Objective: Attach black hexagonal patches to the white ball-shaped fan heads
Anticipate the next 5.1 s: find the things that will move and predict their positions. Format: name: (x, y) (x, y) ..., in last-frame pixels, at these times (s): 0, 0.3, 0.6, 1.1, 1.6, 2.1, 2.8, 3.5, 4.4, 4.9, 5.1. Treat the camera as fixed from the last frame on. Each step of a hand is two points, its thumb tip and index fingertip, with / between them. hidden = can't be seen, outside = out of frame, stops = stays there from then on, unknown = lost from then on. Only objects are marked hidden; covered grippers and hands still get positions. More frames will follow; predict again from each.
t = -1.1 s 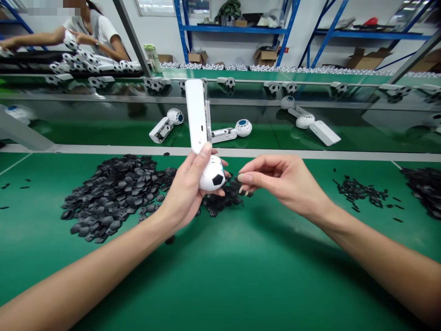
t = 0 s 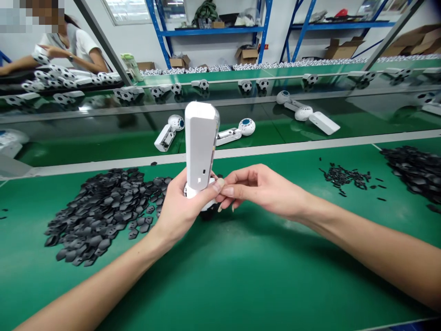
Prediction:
white ball-head handheld fan: (201, 158) (200, 159) (212, 164) (207, 159) (210, 162) (215, 170) (204, 164) (186, 133) (202, 128) stops
white ball-head handheld fan: (170, 133) (170, 133) (170, 133) (170, 133) (170, 133) (170, 133) (170, 133) (170, 133) (239, 111) hidden hidden
black hexagonal patch: (220, 190) hidden hidden hidden hidden hidden (208, 203) hidden hidden hidden hidden
left hand: (228, 183)/(215, 180) (227, 185)/(218, 183) (232, 197)/(224, 188) (225, 179)/(221, 184) (194, 173)/(223, 189) (204, 188)/(230, 188) (186, 172)/(220, 192) (190, 139)/(185, 144) (238, 119)/(234, 115) (193, 132)/(190, 137) (200, 131)/(195, 138)
right hand: (212, 198)/(220, 198) (216, 193)/(206, 171) (208, 214)/(193, 181) (203, 184)/(194, 174) (200, 217)/(204, 189) (196, 216)/(190, 188) (204, 216)/(203, 189) (244, 164)/(238, 161) (241, 187)/(239, 190) (239, 187)/(237, 186) (240, 188)/(242, 188)

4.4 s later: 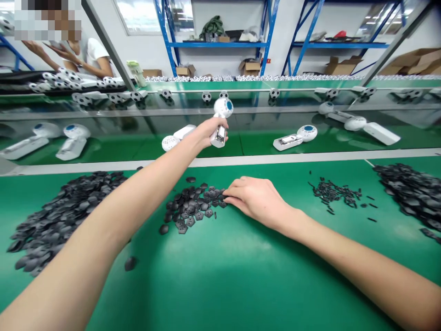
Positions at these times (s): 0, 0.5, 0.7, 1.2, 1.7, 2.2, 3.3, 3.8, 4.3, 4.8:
white ball-head handheld fan: (221, 122) hidden hidden (126, 209) hidden hidden (154, 208) hidden hidden hidden
black hexagonal patch: hidden hidden (224, 198) (219, 172) (217, 175) (205, 184) hidden (200, 187) (199, 180) (187, 169)
left hand: (229, 128)/(226, 124) (172, 141)/(169, 145) (176, 141)/(173, 147) (206, 164)/(203, 164) (200, 160)/(191, 155) (200, 157)/(200, 166) (221, 188)/(203, 174) (226, 188)/(205, 167) (220, 180)/(201, 163) (208, 172)/(199, 167)
right hand: (225, 199)/(224, 201) (224, 198)/(222, 197) (224, 200)/(227, 200) (213, 184)/(219, 176) (218, 181)/(207, 181) (190, 200)/(212, 190) (197, 208)/(186, 164) (232, 209)/(231, 210) (224, 205)/(222, 205) (206, 185)/(209, 184)

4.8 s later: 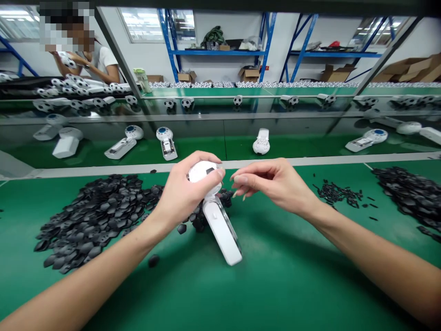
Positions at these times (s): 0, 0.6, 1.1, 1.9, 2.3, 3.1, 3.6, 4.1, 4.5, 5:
white ball-head handheld fan: (216, 210) (235, 227) (232, 233) (234, 249) (206, 199) (208, 205) stops
black hexagonal patch: (210, 171) hidden hidden hidden hidden (214, 194) (209, 191) (208, 192) (208, 191) (206, 189)
black hexagonal patch: (234, 179) (225, 193) (228, 201) (233, 214) hidden hidden hidden hidden hidden hidden
black hexagonal patch: hidden hidden hidden hidden hidden (232, 185) (234, 180) (236, 177) (242, 166) (241, 166)
left hand: (230, 173)/(219, 169) (229, 171)/(225, 182) (233, 179)/(228, 187) (245, 180)/(235, 187) (230, 167)/(221, 176) (229, 167)/(225, 184) (221, 161)/(220, 179) stops
right hand: (231, 185)/(230, 184) (220, 198)/(232, 196) (217, 209)/(233, 208) (226, 199)/(242, 197) (235, 191)/(231, 190) (231, 188)/(232, 188) (230, 187)/(227, 181) (232, 185)/(230, 179) (235, 172)/(233, 163) (237, 168)/(235, 167)

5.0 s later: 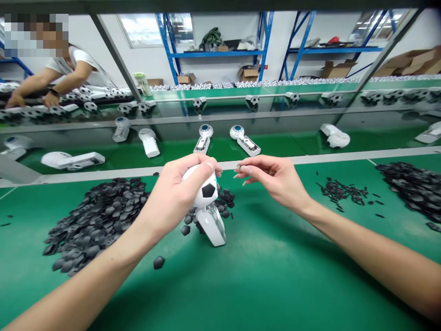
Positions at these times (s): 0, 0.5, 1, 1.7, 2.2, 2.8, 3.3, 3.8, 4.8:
white ball-head handheld fan: (207, 204) (208, 204) (205, 203) (209, 216) (210, 221) (205, 237) (205, 241) (184, 184) (197, 200)
black hexagonal patch: (208, 190) (203, 187) (215, 229) hidden hidden hidden hidden (180, 194) (194, 188)
black hexagonal patch: (242, 166) (247, 164) (243, 207) (235, 225) (235, 224) hidden hidden (190, 157) (204, 164)
left hand: (221, 161)/(220, 178) (224, 159)/(222, 175) (222, 170)/(222, 187) (228, 211)/(227, 203) (234, 219)/(236, 208) (266, 255)/(230, 242) (244, 225)/(238, 237) (188, 134)/(201, 163) (210, 145)/(206, 166)
right hand: (238, 168)/(236, 167) (239, 170)/(237, 158) (234, 221)/(243, 197) (230, 253)/(242, 215) (234, 266)/(247, 216) (231, 312)/(247, 229) (215, 272)/(240, 217) (228, 185)/(234, 193) (233, 191)/(231, 194)

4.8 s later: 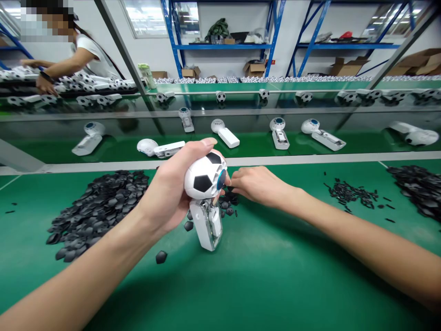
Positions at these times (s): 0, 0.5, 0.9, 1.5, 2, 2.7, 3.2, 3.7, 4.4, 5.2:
white ball-head handheld fan: (205, 196) (225, 203) (224, 202) (208, 135) (205, 133) (224, 140) (219, 140) (218, 142) (218, 137) (220, 145)
black hexagonal patch: (202, 183) (230, 210) (221, 205) (197, 131) hidden hidden hidden hidden hidden hidden
black hexagonal patch: (214, 158) (237, 183) (227, 179) (215, 142) hidden hidden hidden hidden hidden hidden
black hexagonal patch: hidden hidden (253, 161) (270, 152) (264, 185) (235, 185) (232, 183) (228, 180) hidden hidden
left hand: (222, 138)/(215, 161) (246, 168)/(238, 190) (239, 167)/(221, 208) (201, 125)/(198, 125) (200, 123)/(208, 132) (230, 163)/(244, 165) (245, 180)/(238, 171) (247, 178)/(234, 170) (250, 178)/(236, 172) (236, 168)/(228, 166)
right hand: (237, 188)/(235, 191) (241, 179)/(240, 188) (247, 166)/(251, 170) (264, 147)/(269, 155) (268, 180)/(269, 200) (227, 189)/(244, 192) (236, 189)/(234, 195) (237, 193)/(227, 191) (243, 192)/(230, 195) (233, 198)/(228, 160)

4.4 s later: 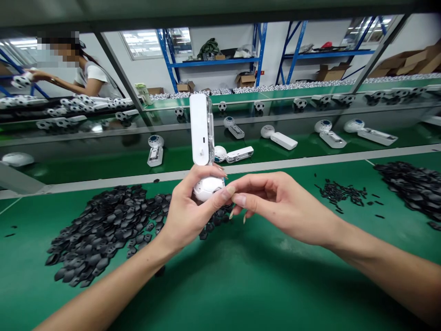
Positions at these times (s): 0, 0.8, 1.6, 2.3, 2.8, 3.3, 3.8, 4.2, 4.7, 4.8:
white ball-head handheld fan: (205, 152) (207, 158) (218, 164) (229, 168) (194, 152) (191, 147) (185, 134) (176, 129) (226, 155) (228, 158)
black hexagonal patch: hidden hidden hidden hidden hidden hidden hidden (224, 184) (218, 193) (217, 195)
left hand: (236, 187)/(224, 181) (222, 179)/(217, 177) (232, 189)/(234, 178) (225, 188)/(243, 199) (214, 162)/(210, 162) (195, 147)/(185, 124) (200, 159)/(204, 152) (202, 160)/(205, 154) (213, 178)/(218, 177) (220, 177)/(219, 180)
right hand: (229, 200)/(218, 204) (220, 206)/(216, 171) (221, 204)/(219, 167) (214, 240)/(231, 190) (232, 188)/(235, 187) (227, 202)/(224, 203) (227, 197)/(226, 200) (222, 185)/(217, 183) (210, 202)/(221, 185) (209, 205)/(223, 188)

